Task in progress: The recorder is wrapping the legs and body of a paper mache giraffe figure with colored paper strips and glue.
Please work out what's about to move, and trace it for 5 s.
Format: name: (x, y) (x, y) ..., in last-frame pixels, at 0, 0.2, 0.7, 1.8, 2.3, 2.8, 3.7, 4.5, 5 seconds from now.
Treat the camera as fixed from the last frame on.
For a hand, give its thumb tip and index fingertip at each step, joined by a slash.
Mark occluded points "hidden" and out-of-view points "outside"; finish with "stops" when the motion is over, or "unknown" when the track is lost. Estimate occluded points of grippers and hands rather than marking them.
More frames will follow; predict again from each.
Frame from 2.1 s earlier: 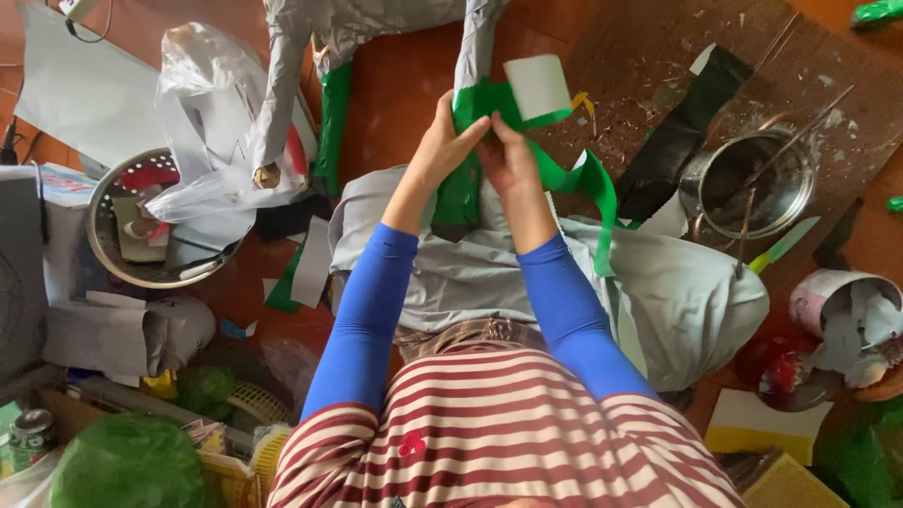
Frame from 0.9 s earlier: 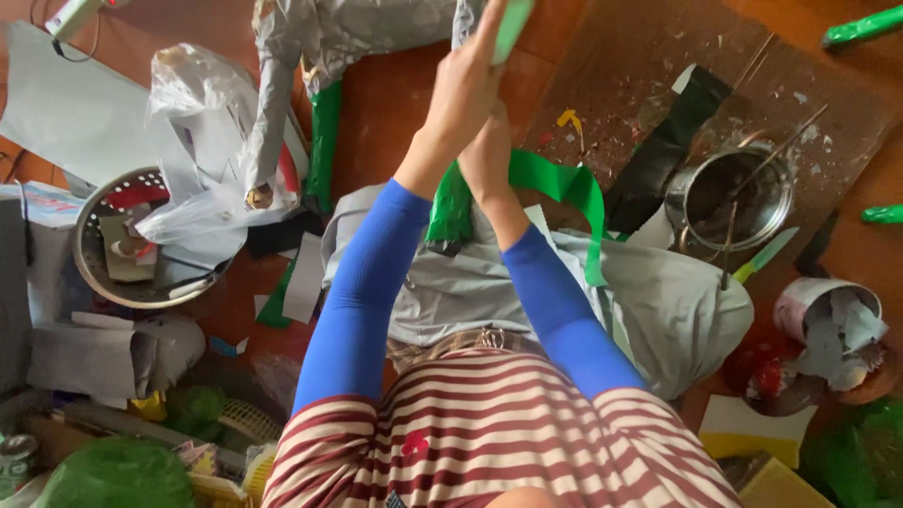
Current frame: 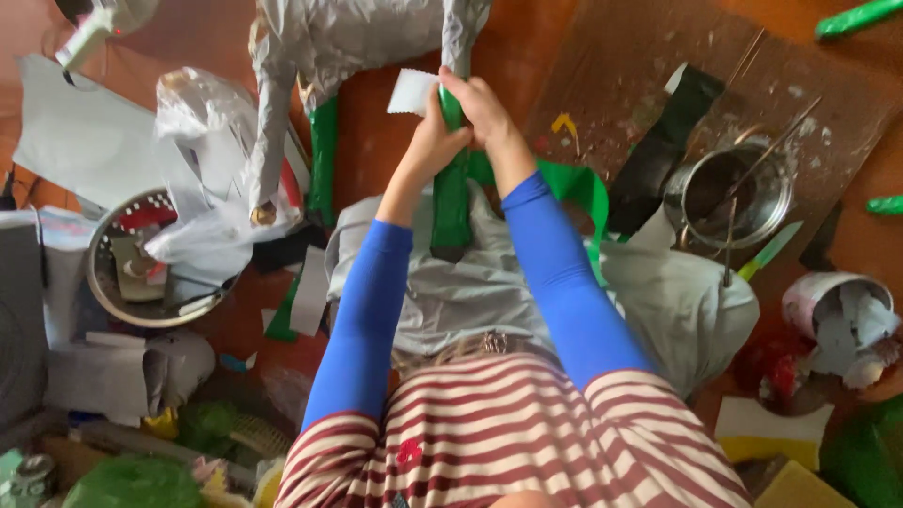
paper mache giraffe figure: (370, 31) (384, 28) (444, 25) (383, 42) (329, 66) (345, 40) (348, 15) (388, 6) (265, 158)
green paper strip: (427, 96) (445, 78) (506, 61) (473, 67) (428, 81) (438, 88) (453, 73) (467, 60) (430, 83)
thin wooden glue stick: (729, 240) (729, 240) (785, 204) (668, 193) (770, 141) stops
left hand: (470, 126)/(437, 80) (444, 90)/(379, 44) (472, 81)/(462, 33) (458, 78)/(458, 52) (417, 76)/(432, 48) (421, 81)/(441, 56) (445, 94)/(446, 62) (415, 163)/(413, 131) (247, 191)/(254, 172)
right hand: (446, 72)/(440, 93) (451, 72)/(432, 79) (686, 203)/(692, 207) (630, 214)/(625, 209) (503, 158)/(500, 140) (605, 157)/(606, 139) (463, 74)/(471, 86) (477, 89)/(440, 94) (487, 204)/(456, 206)

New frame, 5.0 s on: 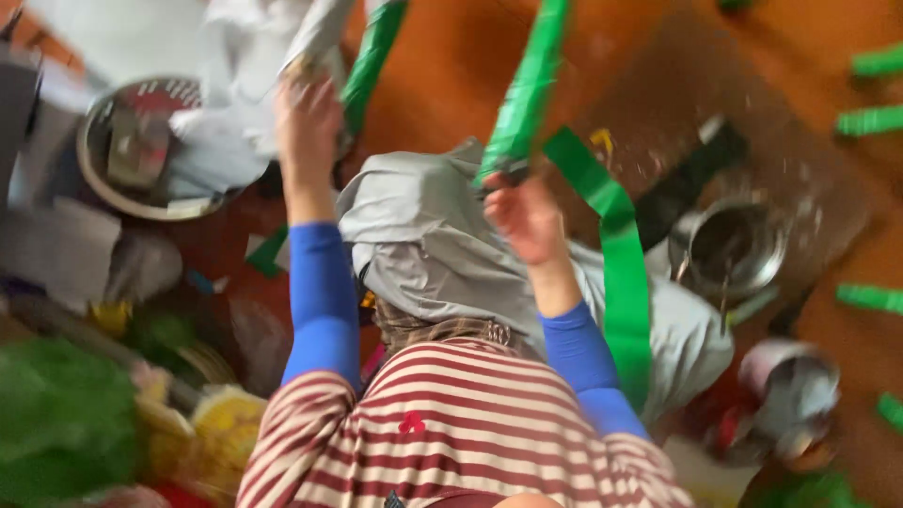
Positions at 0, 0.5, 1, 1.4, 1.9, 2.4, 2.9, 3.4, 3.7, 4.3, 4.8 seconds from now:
paper mache giraffe figure: (370, 35) outside stops
green paper strip: (550, 25) outside (701, 21) stops
black paper sheet: (290, 168) (290, 168) (290, 168) (290, 168) (314, 170) (292, 162) (416, 194) (486, 183) (487, 187) (529, 204) (574, 183)
dark gray paper scrap: hidden hidden hidden hidden hidden hidden hidden hidden hidden (287, 208) (255, 192)
left hand: (291, 83)/(304, 66) (446, 137)/(448, 128) (324, 152)/(324, 159) (283, 191)/(267, 190) (266, 161)/(249, 165) (285, 158)/(282, 162) (381, 213)/(379, 203) (421, 205)/(405, 176) (487, 227)/(480, 208) (276, 232)/(269, 235) (70, 207)/(43, 217)
right hand: (540, 176)/(506, 169) (714, 162)/(695, 128) (626, 193)/(614, 199) (601, 189)/(596, 186) (619, 211)/(614, 207) (588, 205)/(583, 202) (503, 207)/(501, 196) (508, 217)/(516, 205) (477, 241)/(494, 226) (549, 211)/(557, 197) (580, 201)/(588, 185)

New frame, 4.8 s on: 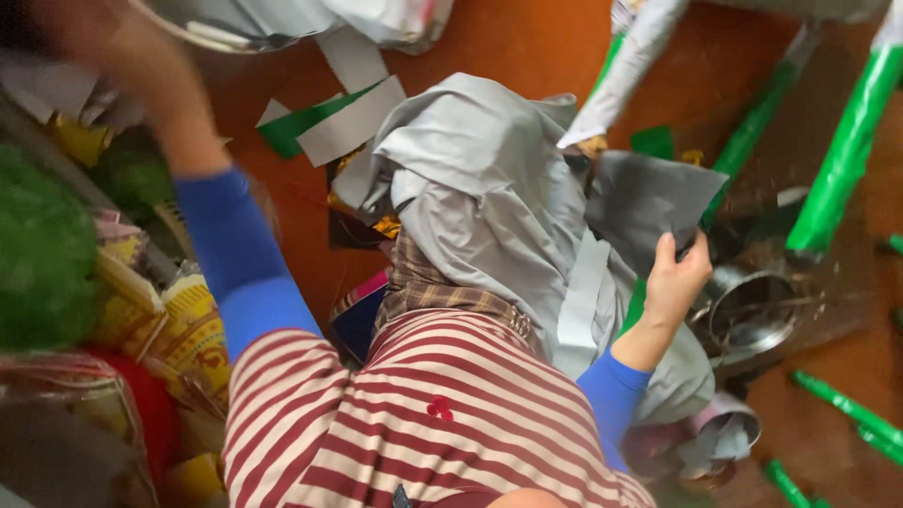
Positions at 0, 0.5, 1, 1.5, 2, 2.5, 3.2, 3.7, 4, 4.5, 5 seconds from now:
black paper sheet: (649, 205) (628, 202) (614, 206) (602, 214) (578, 214) (577, 214) (608, 183) (609, 176) (600, 180) (612, 167) (610, 148)
dark gray paper scrap: (317, 71) (285, 32) outside stops
right hand: (665, 233)/(679, 219) (646, 225)/(662, 202) (626, 231)/(638, 205) (573, 273)/(587, 239) (680, 303)/(699, 265) (718, 278)/(733, 244) (633, 202)/(631, 192) (659, 219)/(670, 209) (457, 294)/(450, 278) (636, 212)/(625, 226) (673, 213)/(682, 182)

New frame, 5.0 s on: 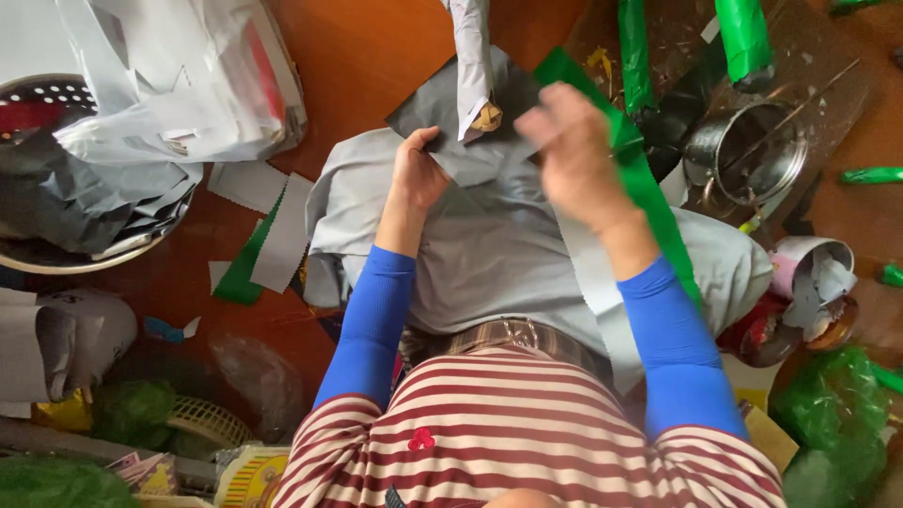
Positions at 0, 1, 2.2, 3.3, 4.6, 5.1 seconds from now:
paper mache giraffe figure: (473, 42) (480, 30) (473, 63) (474, 23) outside outside
green paper strip: (642, 176) (642, 176) (642, 176) (642, 176) (709, 238) (652, 239)
black paper sheet: (466, 120) (468, 135) (508, 153) (475, 128) (467, 132) (467, 127)
left hand: (433, 126)/(458, 122) (475, 129)/(478, 105) (493, 122)/(490, 95) (474, 117)/(489, 101) (489, 108)/(503, 83) (492, 109)/(503, 84)
right hand: (552, 140)/(535, 112) (498, 113)/(509, 104) (543, 185)/(548, 165) (499, 127)/(517, 97) (696, 204)/(706, 181) (758, 179)/(785, 166)

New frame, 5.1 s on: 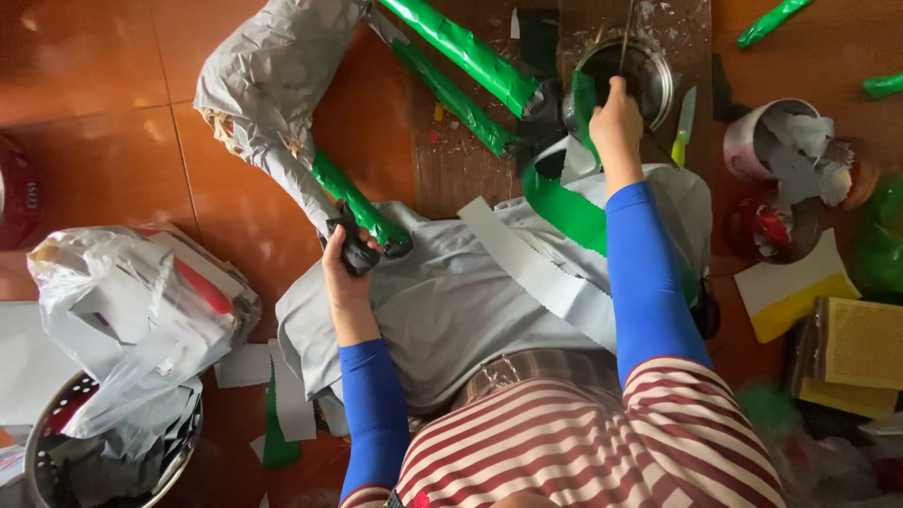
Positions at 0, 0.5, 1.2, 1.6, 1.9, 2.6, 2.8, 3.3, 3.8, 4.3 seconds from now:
paper mache giraffe figure: (289, 59) (275, 67) (294, 173) (269, 194) (276, 195) (276, 195) (276, 195) (260, 172) (263, 90) (255, 111)
green paper strip: (564, 209) (565, 206) (472, 210) (455, 215) (445, 210) (426, 191) (425, 187) (418, 176) (414, 185) (462, 189)
black paper sheet: (353, 243) (356, 243) (353, 219) (311, 231) (361, 261) (361, 261) (361, 261) (361, 255) (366, 260) (371, 264)
left hand: (338, 231)/(340, 204) (334, 228)/(347, 211) (313, 240)/(310, 221) (284, 274)/(308, 263) (306, 267)/(311, 259) (318, 257)/(321, 254) (319, 266)/(307, 259) (334, 251)/(324, 231) (357, 249)/(351, 230) (323, 258)/(340, 238)
right hand: (601, 105)/(612, 81) (569, 115)/(564, 94) (326, 271)/(295, 277) (327, 275)/(301, 281) (358, 251)/(361, 258) (336, 229)/(340, 228) (338, 223)/(336, 219) (347, 217)/(343, 215) (325, 267)/(327, 220) (315, 246)/(308, 233)

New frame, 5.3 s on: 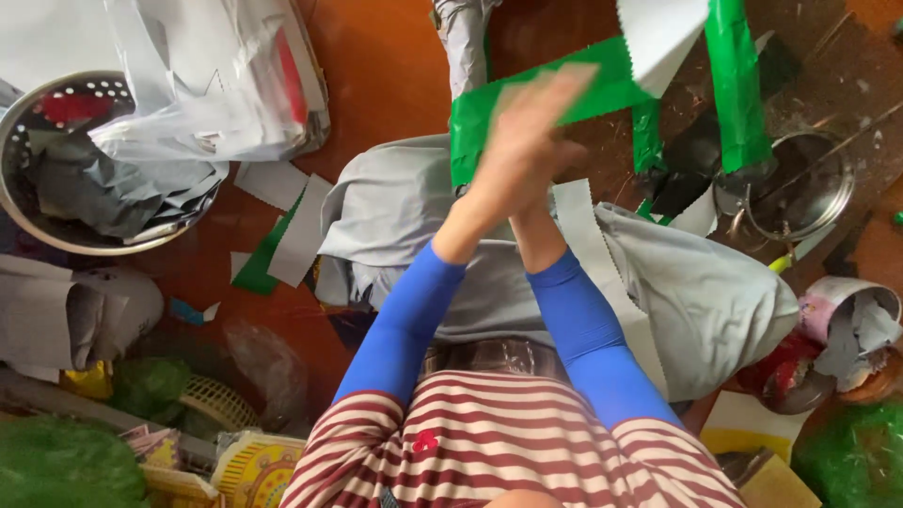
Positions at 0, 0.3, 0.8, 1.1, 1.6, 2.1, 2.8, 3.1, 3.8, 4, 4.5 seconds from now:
paper mache giraffe figure: (466, 21) (467, 20) (479, 8) (481, 3) outside outside outside outside outside stops
green paper strip: (607, 78) (562, 122) (516, 82) (473, 127) (542, 81) (509, 98) (455, 114) (438, 122) (414, 110) (414, 110) (344, 28)
black paper sheet: (481, 200) (478, 206) (477, 208) (476, 209) (474, 216) (472, 223) (475, 229) (470, 224) (462, 211) (465, 210) (467, 218)
left hand: (560, 148)/(571, 77) (489, 154)/(476, 119) (492, 159)/(465, 119) (444, 143)/(382, 108) (540, 101)/(575, 31) (476, 141)/(438, 101) (371, 80)/(291, 55) (388, 128)/(393, 142) (412, 144)/(403, 119) (421, 139)/(436, 131) (403, 77)/(383, 37)
right hand: (508, 127)/(509, 135) (515, 135)/(510, 133) (457, 113)/(458, 113) (467, 105)/(442, 105) (473, 113)/(464, 108) (493, 122)/(488, 140) (456, 92)/(429, 126) (455, 83)/(424, 116) (438, 90)/(427, 102) (431, 104)/(438, 74) (425, 124)/(461, 54)

